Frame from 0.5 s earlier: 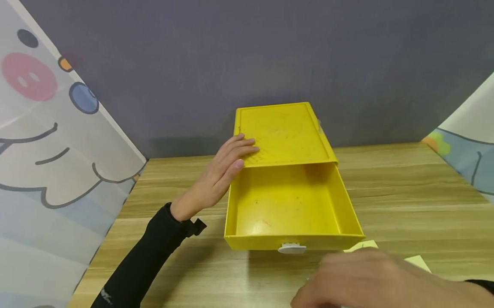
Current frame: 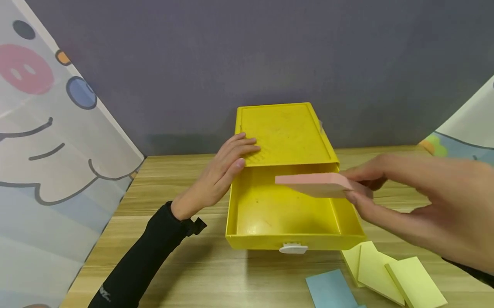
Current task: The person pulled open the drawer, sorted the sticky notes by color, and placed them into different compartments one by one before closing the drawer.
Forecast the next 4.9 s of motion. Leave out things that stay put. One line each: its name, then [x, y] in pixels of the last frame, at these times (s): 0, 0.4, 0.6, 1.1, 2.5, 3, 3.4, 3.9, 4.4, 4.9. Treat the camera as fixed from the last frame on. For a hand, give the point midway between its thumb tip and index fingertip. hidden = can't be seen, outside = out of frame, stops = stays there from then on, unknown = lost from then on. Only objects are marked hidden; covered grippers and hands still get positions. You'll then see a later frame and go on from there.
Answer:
yellow plastic drawer with white handle: [292, 211] [292, 211] [292, 211] [292, 211] [292, 211] [292, 211] [292, 211] [286, 210] [285, 197] [283, 187]

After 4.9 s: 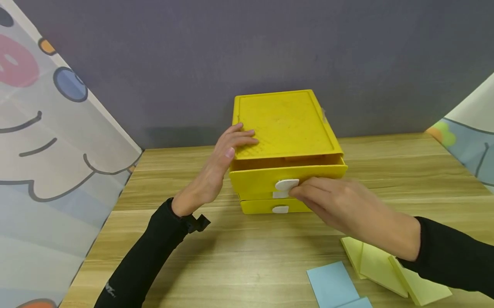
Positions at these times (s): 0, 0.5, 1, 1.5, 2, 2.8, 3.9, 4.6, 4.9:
yellow plastic drawer with white handle: [276, 196] [276, 196] [276, 196] [276, 196] [284, 190] [289, 200] [284, 211] stops
blue sticky note pad: [355, 305] [355, 305] [355, 305] [355, 305] [355, 305] [355, 305] [355, 305] outside outside
left hand: [245, 145] [245, 145] [254, 152] stops
right hand: [299, 202] [298, 191] [294, 190] [292, 198] [290, 200] [292, 227] [305, 272] outside outside

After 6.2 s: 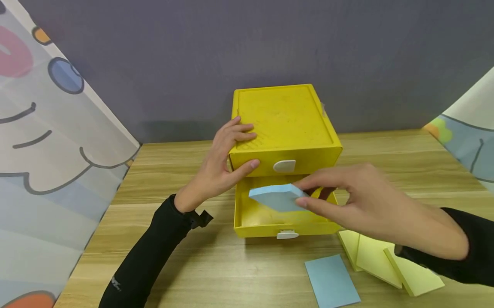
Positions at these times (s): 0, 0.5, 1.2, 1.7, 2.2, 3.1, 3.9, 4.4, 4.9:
blue sticky note pad: [279, 197] [267, 195] [264, 192] [269, 188] stops
blue sticky note pad: [333, 281] [333, 281] [333, 281] [333, 281] [325, 291] [326, 295] [318, 301] [308, 241] [300, 195]
right hand: [301, 203] [276, 210] [278, 207] [282, 224] [325, 290] [322, 300] outside unknown

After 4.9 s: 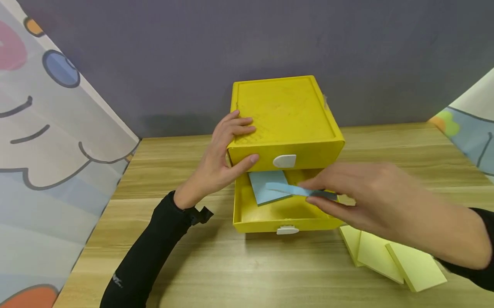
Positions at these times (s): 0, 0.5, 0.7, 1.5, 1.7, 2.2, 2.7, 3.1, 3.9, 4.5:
yellow plastic drawer with white handle: [287, 204] [287, 204] [287, 204] [287, 204] [287, 204] [291, 198] [288, 190] [286, 187] [284, 178] [284, 177]
yellow plastic drawer with white handle: hidden hidden hidden hidden hidden hidden hidden hidden [270, 195] [280, 195]
blue sticky note pad: [301, 191] [295, 183] [296, 185] [309, 182] [309, 182] [309, 182] [309, 182] hidden hidden hidden
right hand: [321, 201] [309, 200] [310, 205] [300, 275] [290, 280] [280, 258] [278, 237] [277, 222] [276, 208] [292, 203]

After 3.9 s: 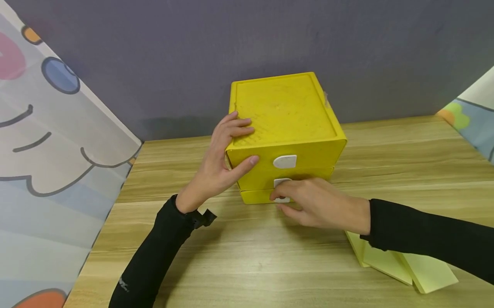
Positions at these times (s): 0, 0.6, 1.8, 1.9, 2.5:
yellow plastic drawer with white handle: [270, 197] [281, 196] [283, 206] [284, 210] [286, 218]
right hand: [276, 210] [293, 204] [290, 225] [291, 235] [298, 262]

